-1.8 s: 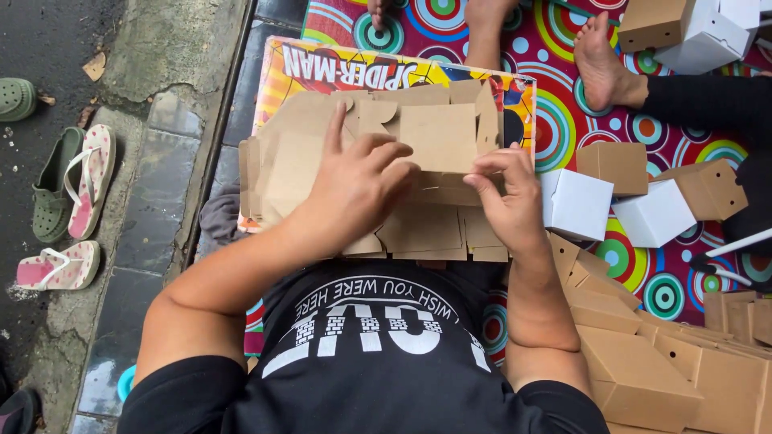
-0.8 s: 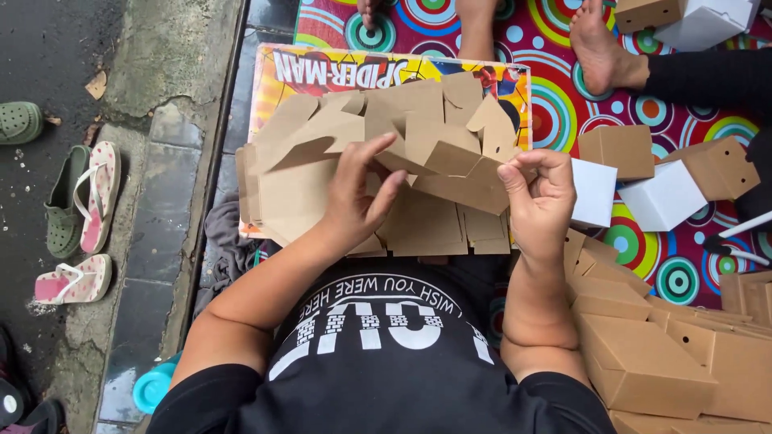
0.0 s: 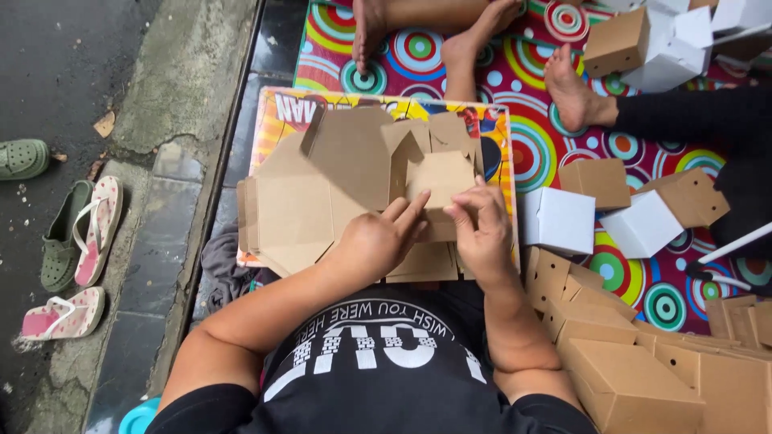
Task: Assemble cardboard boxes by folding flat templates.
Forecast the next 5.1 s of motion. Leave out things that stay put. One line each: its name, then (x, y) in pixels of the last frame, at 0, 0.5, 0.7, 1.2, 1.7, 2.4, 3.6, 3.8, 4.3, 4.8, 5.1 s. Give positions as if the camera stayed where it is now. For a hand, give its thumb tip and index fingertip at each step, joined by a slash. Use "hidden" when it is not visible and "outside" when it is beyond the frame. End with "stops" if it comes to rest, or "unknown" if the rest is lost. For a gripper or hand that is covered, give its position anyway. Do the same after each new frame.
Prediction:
brown cardboard box template: (416, 175) (428, 215) (420, 220) (426, 232) (421, 248) (419, 231) (421, 235) (421, 237) (420, 234) stops
left hand: (417, 226)/(428, 193) (365, 213)/(357, 229) (384, 217)/(371, 232) (405, 216)/(399, 225) (387, 245)/(372, 260) (374, 228)/(378, 247) (390, 233)/(388, 233) (394, 234)/(391, 231) (384, 224)/(384, 224) (400, 247)/(411, 189) (390, 244)/(391, 207)
right hand: (445, 207)/(455, 200) (525, 230)/(529, 198) (490, 282)/(477, 215) (405, 221)/(406, 202) (431, 210)/(434, 183) (483, 200)/(495, 163) (429, 237)/(428, 195) (441, 210)/(456, 187) (448, 212)/(463, 169) (511, 188)/(536, 173) (517, 197)/(547, 185)

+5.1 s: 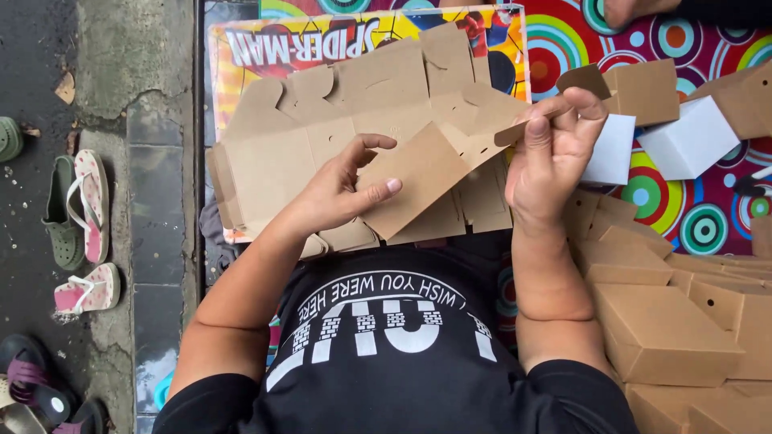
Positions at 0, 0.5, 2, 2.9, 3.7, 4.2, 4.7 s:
brown cardboard box template: (428, 169) (429, 195) (411, 177) (375, 148) (374, 144) (385, 157) (389, 164)
left hand: (388, 187)/(387, 143) (399, 187)/(401, 191) (387, 181)/(368, 134) (291, 167)/(354, 138) (323, 155)/(383, 156) (393, 236)/(319, 121) (398, 231)/(353, 135)
right hand: (538, 115)/(577, 94) (440, 167)/(451, 138) (417, 229)/(408, 155) (421, 235)/(460, 214) (409, 183)/(414, 165) (460, 212)/(447, 126) (472, 127)/(497, 95)

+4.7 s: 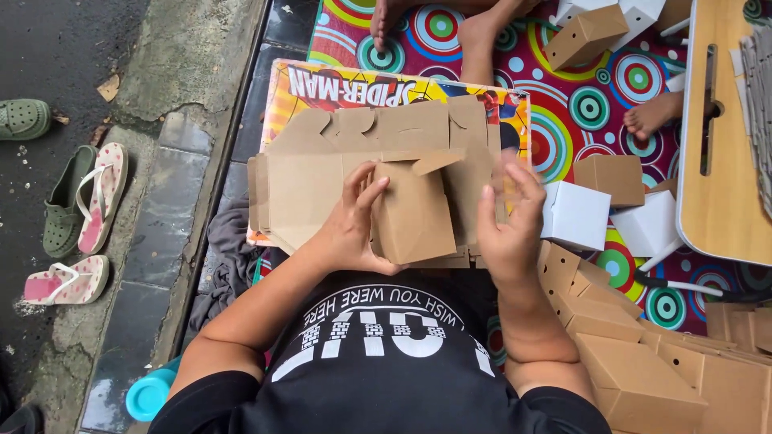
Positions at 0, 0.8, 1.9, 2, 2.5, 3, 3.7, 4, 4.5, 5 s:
brown cardboard box template: (413, 207) (416, 223) (409, 224) (410, 224) (416, 221) (404, 214) (414, 199) (419, 197) (420, 197) (414, 187)
left hand: (408, 269)/(389, 177) (405, 284)/(406, 207) (413, 280)/(396, 207) (411, 282)/(394, 208) (413, 282)/(397, 207) (399, 276)/(374, 172) (413, 243)/(363, 159) (406, 252)/(369, 167) (393, 228)/(369, 158) (397, 221)/(368, 157)
right hand: (487, 188)/(512, 166) (444, 200)/(431, 204) (458, 218)/(470, 192) (448, 217)/(448, 199) (445, 227)/(429, 229) (441, 251)/(453, 184) (407, 242)/(442, 175) (401, 241)/(442, 172) (430, 208)/(459, 166) (389, 242)/(422, 175)

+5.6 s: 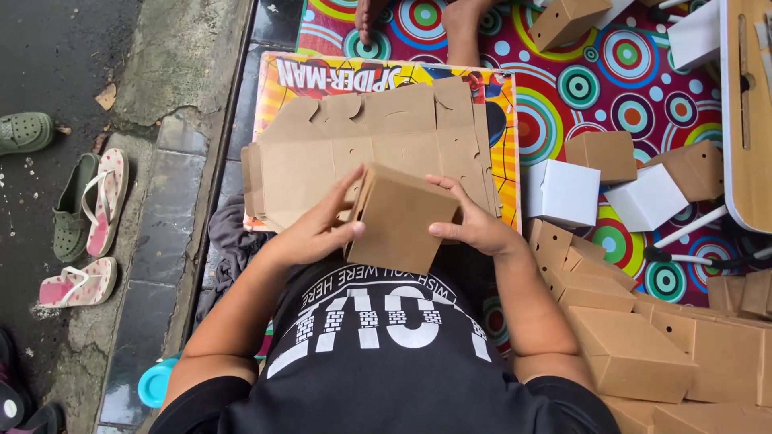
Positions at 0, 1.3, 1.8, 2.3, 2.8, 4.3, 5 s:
brown cardboard box template: (368, 145) (385, 158) (384, 165) (388, 158) (395, 152) (411, 151) (421, 170)
left hand: (362, 230)/(361, 166) (388, 224)/(396, 214) (391, 199)/(388, 202) (381, 221)/(389, 212) (383, 186)/(388, 184) (370, 224)/(363, 196) (382, 161)/(382, 128)
right hand: (431, 235)/(431, 177) (491, 142)/(492, 121) (488, 199)/(475, 191) (473, 198)/(469, 200) (502, 190)/(504, 198) (507, 183)/(528, 178) (479, 189)/(491, 184)

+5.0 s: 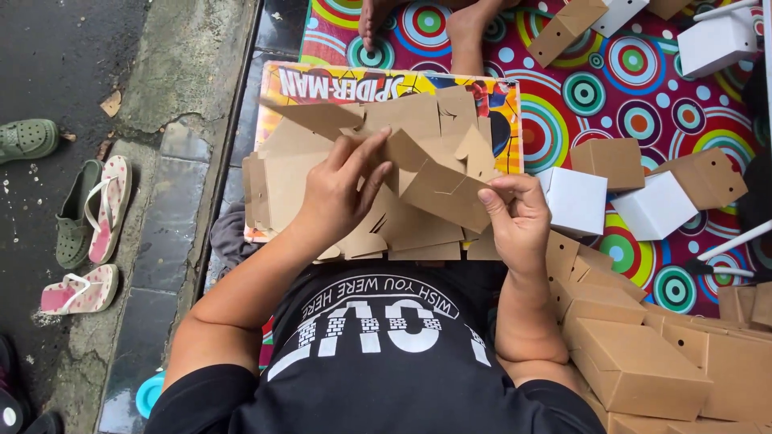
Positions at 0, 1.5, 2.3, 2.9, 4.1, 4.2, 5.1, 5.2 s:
brown cardboard box template: (425, 171) (433, 186) (407, 251) (441, 225) (434, 237) (431, 238) (440, 229) (440, 228)
left hand: (386, 163)/(387, 131) (371, 185)/(371, 201) (433, 257)/(418, 263) (416, 246)/(410, 262) (421, 210)/(430, 228) (407, 168)/(427, 199) (426, 230)/(414, 201) (426, 232)/(414, 202)
right hand: (483, 191)/(494, 186) (586, 207)/(587, 187) (426, 293)/(419, 252) (491, 190)/(507, 159) (440, 288)/(430, 209) (441, 280)/(436, 211) (439, 271)/(441, 204) (438, 272)/(440, 203)

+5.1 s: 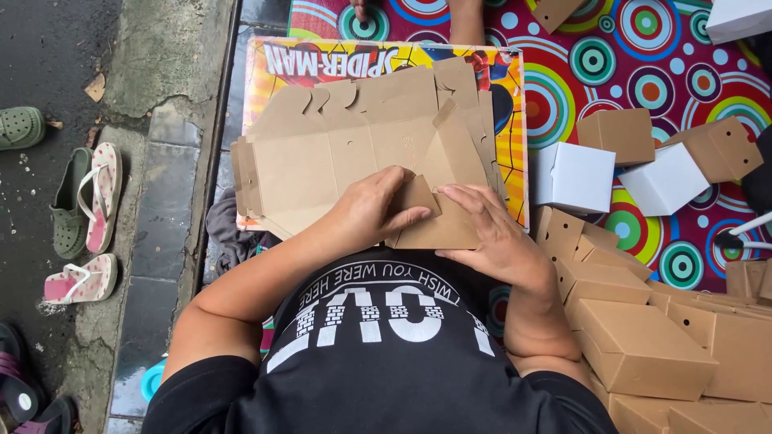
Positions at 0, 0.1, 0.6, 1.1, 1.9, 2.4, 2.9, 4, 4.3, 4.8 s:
brown cardboard box template: (440, 211) (440, 210) (436, 219) (440, 177) (392, 147) (389, 161) (384, 160) (410, 187) (423, 192) (418, 190)
left hand: (425, 213)/(412, 183) (426, 215)/(413, 184) (431, 233)/(428, 204) (373, 151)/(400, 176) (332, 150)/(388, 140) (338, 163)/(389, 153) (356, 174)/(394, 156) (420, 249)/(354, 171) (419, 255)/(403, 184) (405, 252)/(377, 146)
right hand: (441, 254)/(440, 185) (439, 255)/(440, 184) (437, 262)/(437, 195) (431, 226)/(488, 179) (548, 204)/(580, 187) (463, 187)/(488, 150) (415, 208)/(433, 176) (455, 186)/(437, 187) (460, 180)/(466, 139) (444, 260)/(452, 143)

